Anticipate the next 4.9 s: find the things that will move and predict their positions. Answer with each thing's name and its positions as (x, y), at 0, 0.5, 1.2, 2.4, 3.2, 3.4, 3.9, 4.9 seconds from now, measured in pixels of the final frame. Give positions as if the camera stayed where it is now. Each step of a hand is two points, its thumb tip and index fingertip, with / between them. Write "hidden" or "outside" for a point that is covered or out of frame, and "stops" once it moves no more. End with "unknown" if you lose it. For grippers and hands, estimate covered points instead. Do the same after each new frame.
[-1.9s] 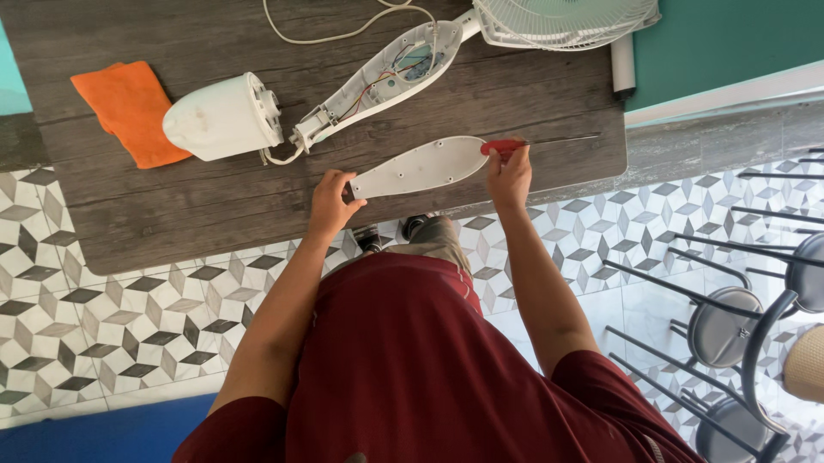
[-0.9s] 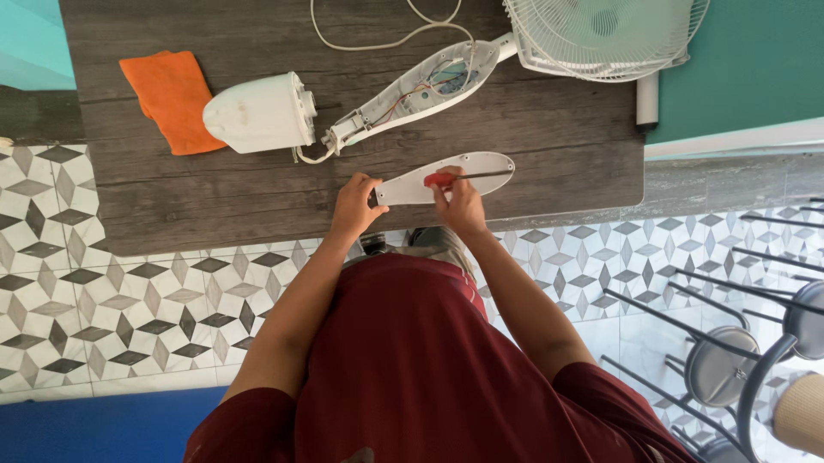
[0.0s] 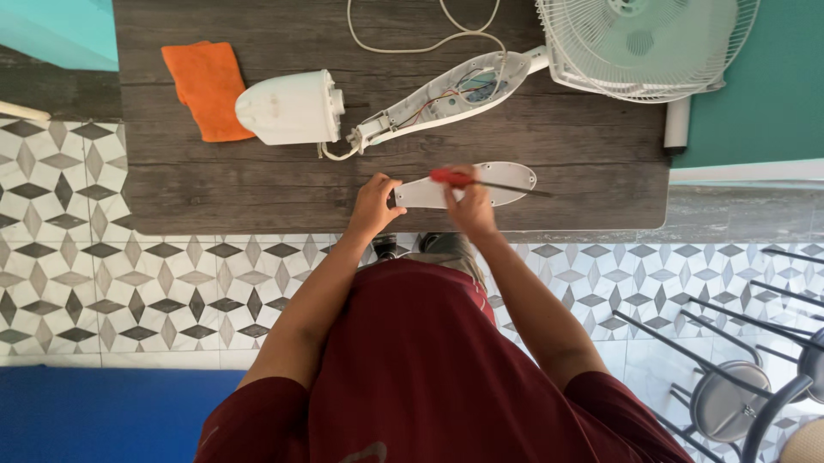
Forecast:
red-handled screwdriver: (479, 183) (429, 209) (631, 214) (646, 142) (602, 141) (597, 165) stops
white teardrop-shaped cover plate: (466, 186) (467, 186) (467, 175) (468, 176) (468, 178) (468, 178) (469, 167) (424, 149)
left hand: (407, 211)/(401, 183) (404, 210)/(400, 182) (403, 205)/(397, 178) (403, 206)/(397, 180) (403, 206)/(398, 179) (403, 207)/(397, 177) (402, 197)/(396, 171) (378, 200)/(365, 176)
right hand: (443, 181)/(453, 168) (407, 208)/(411, 194) (503, 197)/(517, 189) (575, 173)/(587, 163) (563, 180)/(577, 154) (526, 192)/(535, 155) (520, 178)/(522, 141) (536, 180)/(538, 165)

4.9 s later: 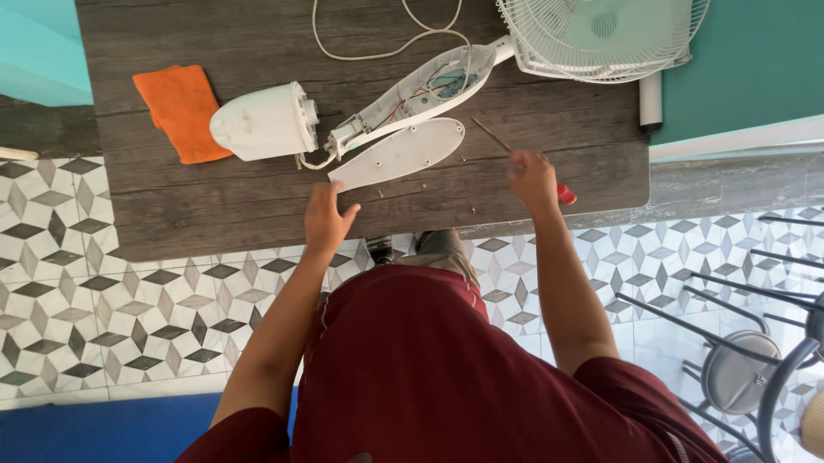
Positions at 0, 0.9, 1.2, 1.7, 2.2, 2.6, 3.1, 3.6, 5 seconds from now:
small metal screw: (472, 210) (472, 210) (472, 210) (472, 210) (472, 210) (469, 205) (473, 197) hidden (464, 176)
small metal screw: (380, 193) (376, 201) (378, 205) (382, 213) hidden hidden hidden (406, 207) (406, 207)
left hand: (358, 207)/(342, 185) (375, 204)/(375, 199) (376, 205)/(376, 205) (379, 207)/(381, 205) (409, 196)/(401, 195) (418, 202)/(417, 182) (419, 211)/(419, 196) (373, 207)/(369, 202) (362, 223)/(295, 182)
right hand: (514, 171)/(515, 156) (522, 187)/(523, 183) (522, 186)/(524, 183) (520, 179)/(516, 174) (470, 214)/(474, 209) (467, 209)/(477, 207) (473, 199)/(476, 198) (469, 180)/(472, 178) (467, 180)/(471, 171)

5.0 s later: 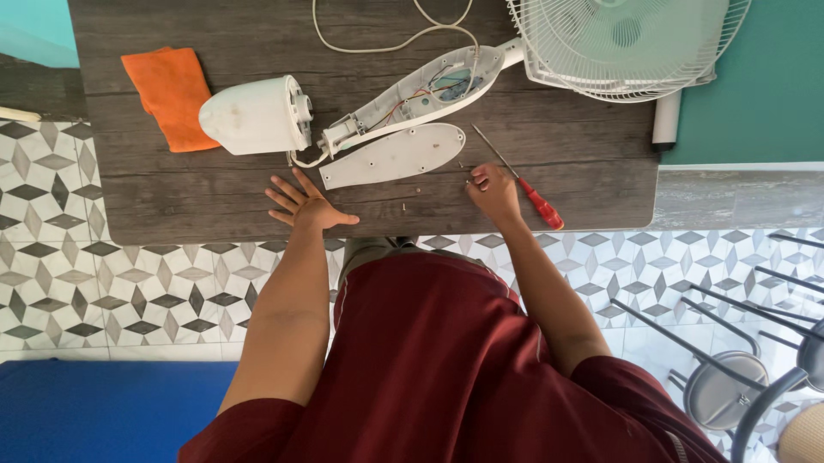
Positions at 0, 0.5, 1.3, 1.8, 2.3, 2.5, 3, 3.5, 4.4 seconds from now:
small metal screw: (461, 165) (461, 165) (461, 167) (461, 168) (443, 156) (436, 152) stops
small metal screw: (467, 181) hidden hidden hidden hidden (437, 157) stops
small metal screw: (418, 190) (418, 190) (418, 190) (418, 190) (418, 190) (418, 190) (418, 190) (414, 196) (444, 156)
right hand: (471, 185)/(476, 175) (470, 181)/(475, 178) (460, 161)/(465, 147) (460, 173)/(468, 165) (461, 163)/(466, 161) (447, 161)/(452, 156) (435, 186)/(438, 179) (418, 199)/(420, 193) (447, 160)/(450, 152)

